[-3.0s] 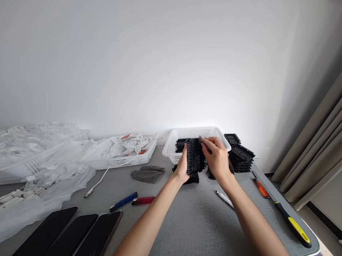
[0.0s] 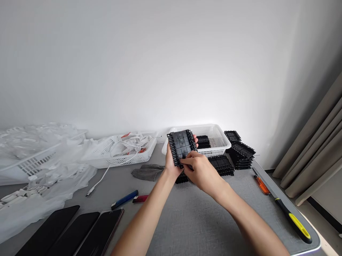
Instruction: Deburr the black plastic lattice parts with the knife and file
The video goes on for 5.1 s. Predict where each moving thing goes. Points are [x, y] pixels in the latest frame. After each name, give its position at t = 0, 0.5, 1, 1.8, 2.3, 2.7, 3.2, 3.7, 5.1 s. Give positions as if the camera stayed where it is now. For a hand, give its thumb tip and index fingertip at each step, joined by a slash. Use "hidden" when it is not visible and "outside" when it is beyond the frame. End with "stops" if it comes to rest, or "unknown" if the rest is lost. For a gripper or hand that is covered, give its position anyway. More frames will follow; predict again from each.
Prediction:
black plastic lattice part: [182, 147] [183, 148] [183, 148] [181, 147] [183, 147] [190, 149] [194, 142] stops
gray wiping cloth: [203, 158] [204, 159] [194, 182] [248, 186] [254, 191] stops
white marker with black cap: [226, 199] [226, 199] [226, 199] [226, 199] [224, 204] [203, 151] [213, 143] [228, 138] [206, 146]
left hand: [175, 137]/[192, 135] [174, 138]/[189, 135] [174, 137]/[189, 133] [169, 137]/[186, 134] [174, 136]/[190, 133] [179, 139]/[191, 139] [181, 137]/[190, 132] [189, 143]/[188, 134] [191, 145]/[190, 133]
right hand: [187, 165]/[180, 168] [204, 154]/[195, 155] [191, 165]/[182, 168] [249, 172]/[241, 170] [226, 196]/[229, 200] [203, 146]/[208, 152] [204, 141]/[207, 142] [230, 132]/[234, 129] [197, 151]/[202, 156]

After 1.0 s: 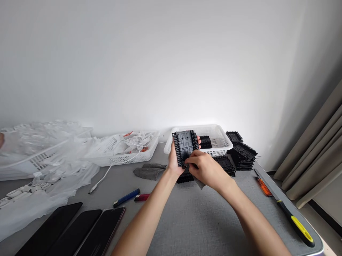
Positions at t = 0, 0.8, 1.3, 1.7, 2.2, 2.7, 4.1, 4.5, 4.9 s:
black plastic lattice part: [186, 147] [183, 146] [186, 147] [193, 149] [197, 141] [195, 139] [196, 140] [195, 141] [198, 143]
gray wiping cloth: [198, 181] [251, 187] [257, 192] stops
white marker with black cap: [229, 199] [229, 199] [227, 204] [209, 150] [217, 142] [233, 138] [212, 145] [216, 141] [219, 160]
left hand: [177, 136]/[192, 133] [172, 136]/[188, 133] [177, 136]/[193, 132] [182, 139]/[194, 139] [185, 136]/[193, 132] [192, 142]/[191, 134] [194, 144]/[193, 133] stops
right hand: [193, 165]/[185, 167] [251, 173]/[243, 171] [228, 196]/[231, 201] [206, 146]/[210, 152] [207, 141]/[210, 142] [234, 132]/[238, 129] [200, 151]/[205, 156] [203, 148]/[207, 155] [206, 151]/[208, 153]

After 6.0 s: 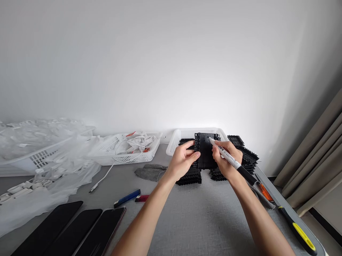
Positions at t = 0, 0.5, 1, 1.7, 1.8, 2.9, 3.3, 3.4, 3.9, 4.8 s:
black plastic lattice part: [206, 151] [208, 152] [201, 146] [192, 145] [191, 144] [194, 142] [188, 153] [188, 151] [188, 152] [189, 148]
white marker with black cap: [232, 160] [231, 160] [248, 157] [232, 201] [231, 201] [235, 210] stops
left hand: [202, 151]/[198, 141] [205, 153]/[198, 141] [198, 149]/[194, 140] [187, 143]/[183, 139] [185, 142]/[181, 138] [182, 133]/[179, 135] unknown
right hand: [214, 147]/[214, 145] [214, 146]/[214, 144] [232, 144]/[232, 141] [233, 210]/[225, 201] [233, 211]/[225, 201] [198, 139]/[197, 144] [191, 147]/[193, 149] [190, 149]/[193, 151] unknown

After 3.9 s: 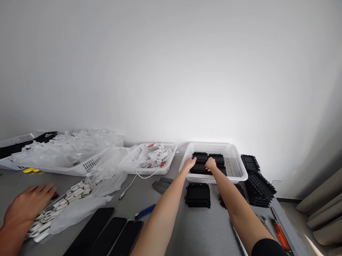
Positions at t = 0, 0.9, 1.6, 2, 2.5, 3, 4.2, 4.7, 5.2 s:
black plastic lattice part: [198, 192] [200, 191] [205, 187] [212, 179] [218, 177] [215, 173] [214, 172] [213, 171] [209, 171]
orange lighter: [281, 235] [281, 235] [281, 235] [281, 235] [281, 235] [281, 235] [274, 221] [255, 223] [235, 186]
left hand: [197, 160]/[194, 159] [198, 202]/[199, 182] [202, 201]/[206, 177] [210, 194]/[212, 168] [211, 190]/[204, 161] [210, 189]/[202, 160] [209, 190]/[201, 160] [209, 189]/[200, 159] [206, 188]/[195, 158]

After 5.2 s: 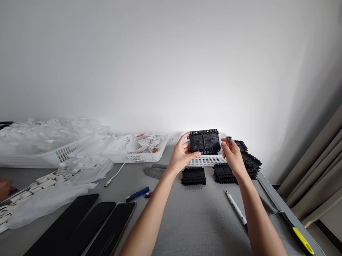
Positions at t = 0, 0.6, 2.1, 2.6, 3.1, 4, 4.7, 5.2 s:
black plastic lattice part: [204, 142] [212, 141] [215, 142] [209, 138] stops
orange lighter: [229, 143] [235, 140] [217, 152] [220, 150] [225, 146] [229, 146] stops
left hand: [202, 153]/[191, 133] [207, 155]/[202, 142] [212, 155]/[205, 145] [208, 152]/[201, 141] stops
right hand: [223, 142]/[220, 141] [226, 140]/[224, 143] [213, 144]/[214, 158] [218, 140]/[215, 149] [216, 162]/[218, 147] [221, 166]/[222, 144] [220, 165]/[224, 144] [219, 158]/[225, 148]

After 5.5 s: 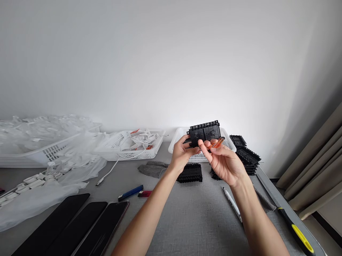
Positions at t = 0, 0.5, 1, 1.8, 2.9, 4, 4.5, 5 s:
black plastic lattice part: [205, 133] [205, 134] [207, 134] [209, 133] [209, 134] [208, 134] [211, 137] [214, 139]
orange lighter: [216, 144] [218, 145] [219, 145] [224, 143] [233, 142] [222, 148] [210, 152] [209, 152]
left hand: [203, 149]/[196, 136] [204, 149]/[196, 137] [205, 150]/[197, 137] [205, 151]/[197, 137] [206, 151]/[197, 137] [205, 150]/[198, 137] [206, 152]/[199, 140] [207, 154]/[201, 142]
right hand: [211, 152]/[218, 144] [223, 134]/[221, 143] [225, 134]/[223, 142] [225, 160]/[230, 141] [223, 168]/[232, 140] [220, 135]/[219, 151] [209, 140]/[211, 155] [208, 143]/[208, 154]

